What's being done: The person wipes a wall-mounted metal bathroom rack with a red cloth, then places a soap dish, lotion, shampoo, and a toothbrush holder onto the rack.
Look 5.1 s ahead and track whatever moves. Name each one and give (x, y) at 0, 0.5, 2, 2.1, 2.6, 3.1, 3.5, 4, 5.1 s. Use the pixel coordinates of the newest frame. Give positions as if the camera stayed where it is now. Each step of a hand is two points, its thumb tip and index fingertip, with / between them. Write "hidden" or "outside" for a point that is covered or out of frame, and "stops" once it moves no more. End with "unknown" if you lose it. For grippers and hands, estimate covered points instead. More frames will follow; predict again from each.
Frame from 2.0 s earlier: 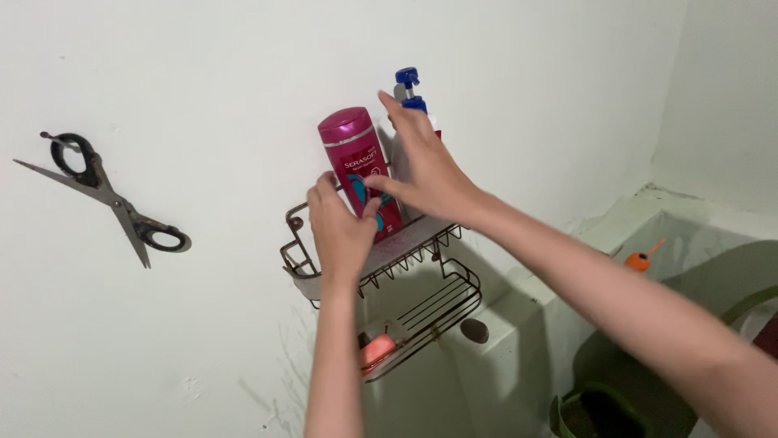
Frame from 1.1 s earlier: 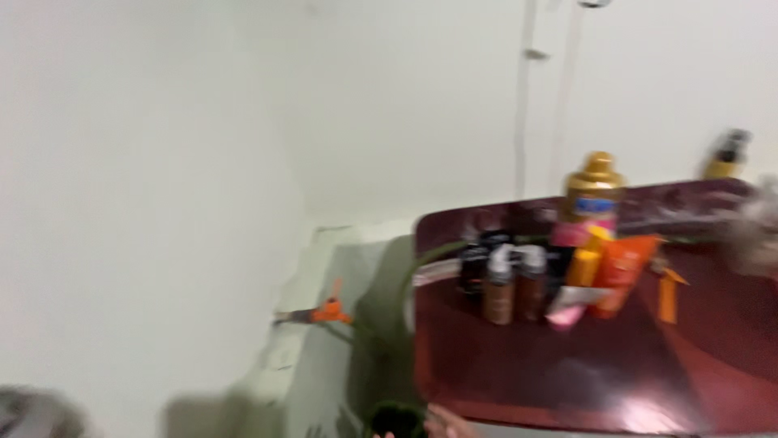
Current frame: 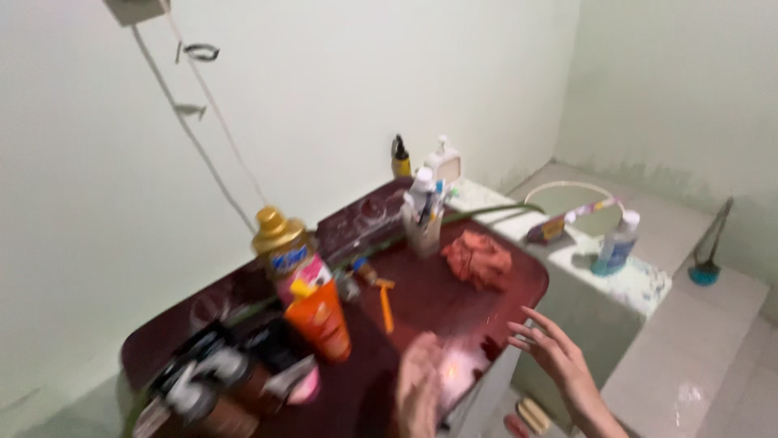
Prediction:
clear cup holding toothbrushes and toothpaste: (423, 229) (423, 229) (396, 323) (365, 371) outside hidden hidden hidden hidden
left hand: (436, 364)/(421, 328) (454, 250)/(392, 222) (418, 316)/(347, 283) (386, 366)/(311, 334) outside unknown
right hand: (540, 333)/(524, 312) (462, 246)/(460, 184) (414, 331)/(375, 249) (389, 376)/(337, 290) outside unknown

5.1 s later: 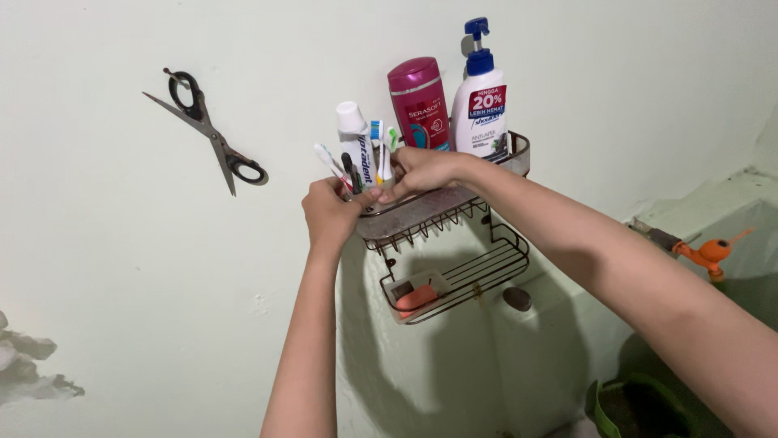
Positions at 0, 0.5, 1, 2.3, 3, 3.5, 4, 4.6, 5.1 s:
light brown pump bottle: outside outside outside outside outside outside outside (610, 366) (458, 106)
left hand: (378, 192)/(354, 201) (372, 190)/(345, 184) (333, 201)/(317, 195) (526, 391)/(541, 394) outside outside outside (609, 368)/(588, 320) (475, 317)/(463, 280)
right hand: (383, 200)/(375, 177) (382, 202)/(380, 173) (390, 177)/(401, 135) outside outside outside outside (634, 405)/(625, 343) (446, 139)/(471, 95)

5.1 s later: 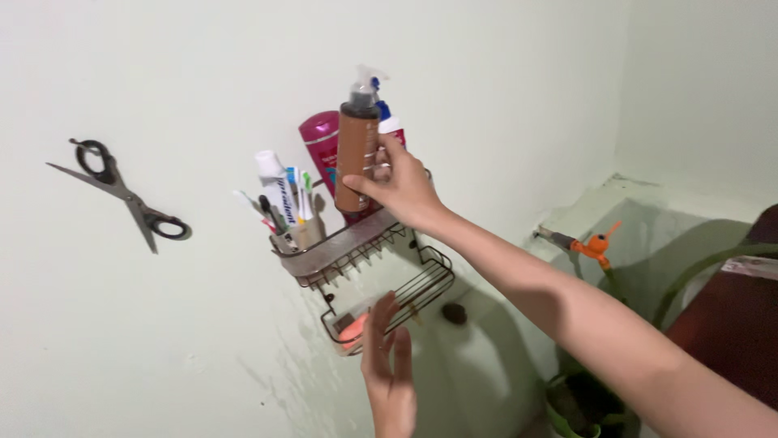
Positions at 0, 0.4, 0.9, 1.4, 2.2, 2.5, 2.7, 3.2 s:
light brown pump bottle: (356, 152) (334, 171) (331, 183) (334, 201) (331, 205) (328, 205) (326, 209) (322, 216)
left hand: (400, 326)/(387, 297) (358, 260)/(343, 245) (337, 220)/(325, 203) (336, 221)/(328, 211) (331, 220)/(321, 211) (328, 220)/(319, 212) (328, 224)/(317, 216) (391, 268)/(359, 251)
right hand: (349, 181)/(365, 142) (326, 194)/(347, 161) (330, 203)/(344, 169) (335, 214)/(337, 178) (332, 216)/(345, 195) (330, 215)/(343, 197) (332, 217)/(339, 195) (417, 255)/(426, 214)

